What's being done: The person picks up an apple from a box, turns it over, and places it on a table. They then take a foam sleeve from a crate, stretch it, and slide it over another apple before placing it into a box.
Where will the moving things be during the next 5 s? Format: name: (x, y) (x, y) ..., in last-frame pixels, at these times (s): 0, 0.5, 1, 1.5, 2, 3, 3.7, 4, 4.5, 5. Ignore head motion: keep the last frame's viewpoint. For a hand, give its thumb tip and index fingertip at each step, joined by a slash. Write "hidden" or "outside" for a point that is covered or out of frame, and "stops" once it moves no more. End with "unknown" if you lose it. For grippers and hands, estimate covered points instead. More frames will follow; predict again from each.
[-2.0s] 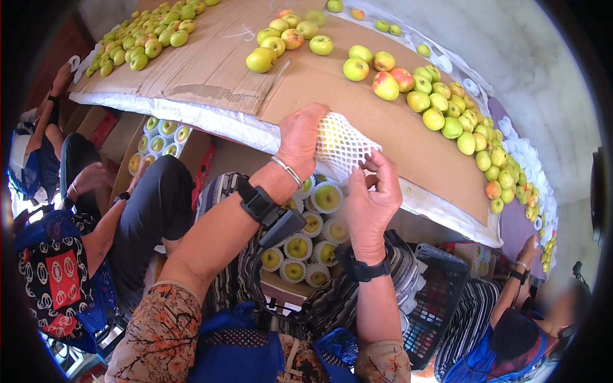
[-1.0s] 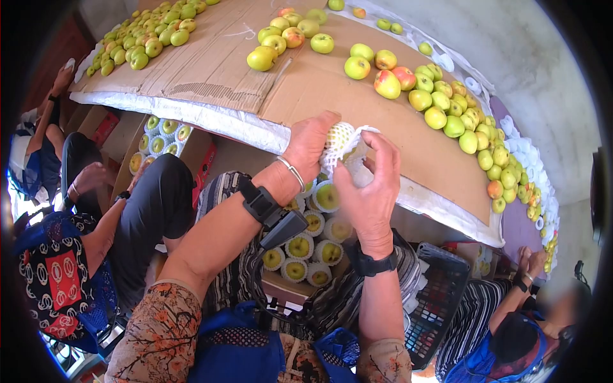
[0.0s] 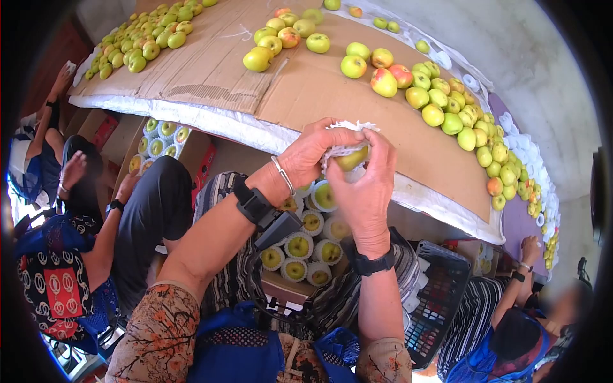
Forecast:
yellow-green apple: (349, 153) (340, 133) (334, 126) (336, 129) (340, 137) (346, 131) (366, 149) (373, 149) (363, 153) (370, 156)
white foam net sleeve: (347, 146) (337, 138) (333, 133) (335, 135) (338, 142) (344, 135) (362, 153) (368, 153) (362, 155) (369, 153)
left hand: (355, 122)/(359, 128) (330, 105)/(342, 107) (314, 98)/(336, 100) (317, 100)/(340, 102) (321, 107)/(339, 109) (324, 107)/(347, 108) (336, 104)/(373, 128) (347, 119)/(360, 135) (336, 110)/(365, 130) (362, 136)/(370, 141)
right hand: (335, 162)/(371, 129) (331, 159)/(371, 140) (344, 157)/(349, 147) (348, 160)/(353, 144) (347, 164)/(351, 155) (343, 165)/(386, 135) (351, 170)/(400, 126) (358, 169)/(408, 130) (354, 173)/(409, 131) (356, 171)/(411, 134)

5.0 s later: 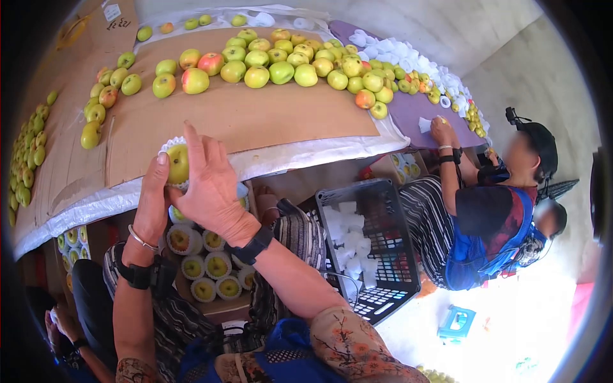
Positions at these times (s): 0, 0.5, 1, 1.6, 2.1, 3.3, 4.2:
yellow-green apple: (178, 164) (172, 166) (175, 166) (168, 164) (155, 166) (169, 176) (204, 233)
white foam net sleeve: (175, 163) (170, 166) (173, 165) (167, 165) (155, 167) (168, 178) (203, 235)
left hand: (159, 154)/(180, 148) (158, 154)/(171, 152) (160, 154)/(174, 151) (158, 153)/(179, 142) (156, 155)/(168, 145) (172, 162)/(183, 156) (158, 171)/(164, 163)
right hand: (176, 185)/(195, 121) (172, 193)/(188, 136) (178, 188)/(196, 126) (168, 182)/(190, 125) (181, 164)/(204, 132) (177, 193)/(189, 137) (205, 245)/(211, 214)

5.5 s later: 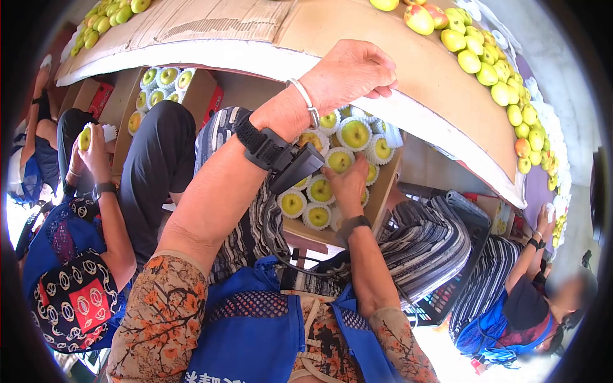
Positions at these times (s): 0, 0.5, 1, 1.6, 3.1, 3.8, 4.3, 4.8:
left hand: (395, 72)/(394, 70) (397, 73)/(393, 72) (394, 73)/(394, 70) (401, 75)/(399, 72) (426, 115)/(422, 110) (422, 114)/(418, 109) (417, 110)/(414, 103) (417, 112)/(414, 105)
right hand: (326, 170)/(359, 154) (325, 171)/(352, 152) (328, 173)/(360, 154) (414, 151)/(422, 144) (392, 275)/(392, 276) (396, 279)/(396, 280) (387, 273)/(394, 270) (407, 282)/(407, 282)

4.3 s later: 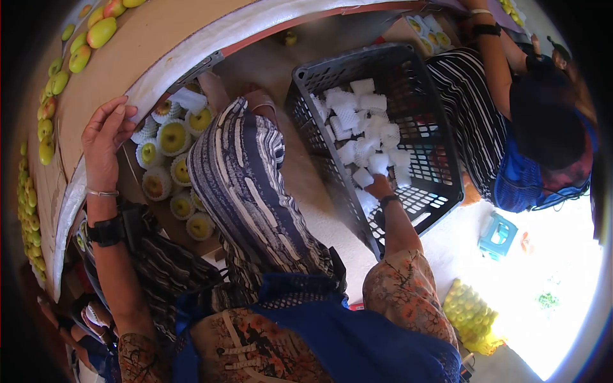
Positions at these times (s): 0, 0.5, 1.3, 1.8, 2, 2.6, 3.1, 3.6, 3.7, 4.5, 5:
white foam net sleeve: hidden hidden hidden hidden hidden (397, 159) (393, 150) (121, 111) (91, 138) (74, 154) (81, 144)
small white foam net sleeve: hidden hidden hidden hidden hidden (388, 169) (397, 170) (221, 119) (180, 133) (180, 205) (180, 205)
left hand: (119, 109)/(125, 98) (120, 109)/(126, 99) (120, 107)/(127, 99) (101, 120)/(109, 110) (108, 117)/(117, 108) (116, 110)/(124, 101) (107, 116)/(115, 104) (102, 158)/(117, 124) (88, 156)/(104, 125) (71, 160)/(78, 153) (69, 155)/(75, 151)
right hand: (365, 187)/(372, 177) (395, 177)/(397, 177) (387, 165)/(385, 157) (384, 155)/(384, 154) (382, 160)/(380, 161) (377, 172)/(384, 164) (402, 169)/(400, 163) (164, 122)/(137, 131) (121, 144)/(101, 158) (72, 150)/(81, 140) (84, 140)/(89, 131)

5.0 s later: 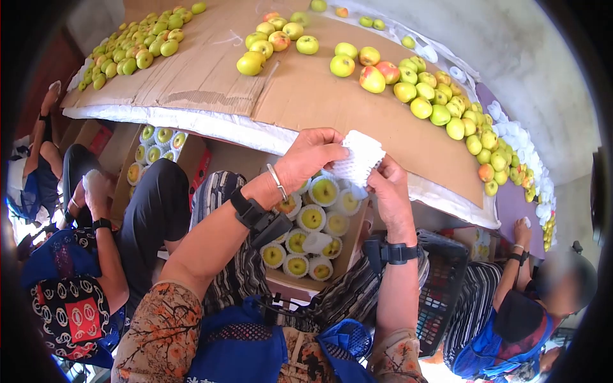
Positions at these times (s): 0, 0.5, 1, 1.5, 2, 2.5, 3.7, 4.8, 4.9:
white foam net sleeve: (357, 159) (368, 154) (364, 154) (341, 155) (372, 150) (378, 153) (350, 160) (334, 163) (335, 164)
left hand: (347, 150)/(346, 152) (357, 159)/(351, 152) (346, 135)/(353, 138) (339, 130)/(345, 133) (361, 172)/(355, 155) (342, 135)/(335, 128) (359, 150)/(360, 142) (347, 134)/(349, 139) (350, 137)/(354, 144)
right hand: (366, 164)/(360, 157) (368, 164)/(369, 162) (380, 162)/(373, 156) (385, 160)/(391, 145) (375, 160)/(373, 157) (386, 161)/(377, 154) (356, 178)/(348, 173) (339, 187)/(330, 188) (337, 188)/(331, 183)

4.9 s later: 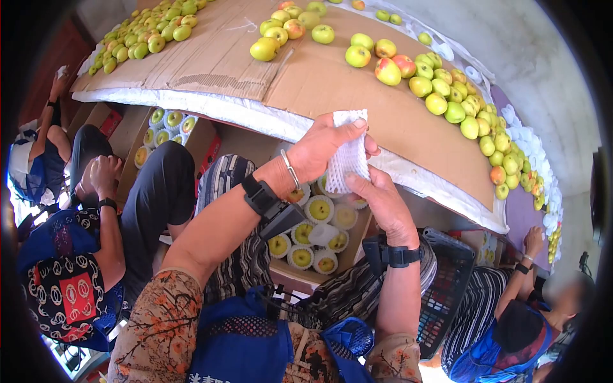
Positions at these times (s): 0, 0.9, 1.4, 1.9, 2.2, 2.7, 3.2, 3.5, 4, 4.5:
white foam net sleeve: (348, 151) (337, 145) (347, 135) (338, 122) (351, 136) (345, 133) (335, 180) (337, 185) (340, 193) (337, 198)
left hand: (365, 125)/(368, 132) (350, 111)/(351, 130) (363, 116)/(356, 141) (364, 122)/(358, 136) (377, 132)/(371, 149) (365, 121)/(367, 154) (356, 116)/(360, 149) (359, 121)/(363, 159) (365, 131)/(364, 170) (373, 146)/(364, 182)
right hand: (348, 177)/(342, 172) (312, 181)/(316, 191) (313, 172)/(312, 175) (305, 182)/(317, 157) (317, 171)/(330, 147) (323, 171)/(333, 160) (319, 179)/(322, 173) (316, 185)/(319, 176) (322, 196)/(321, 185) (317, 202)/(317, 186)

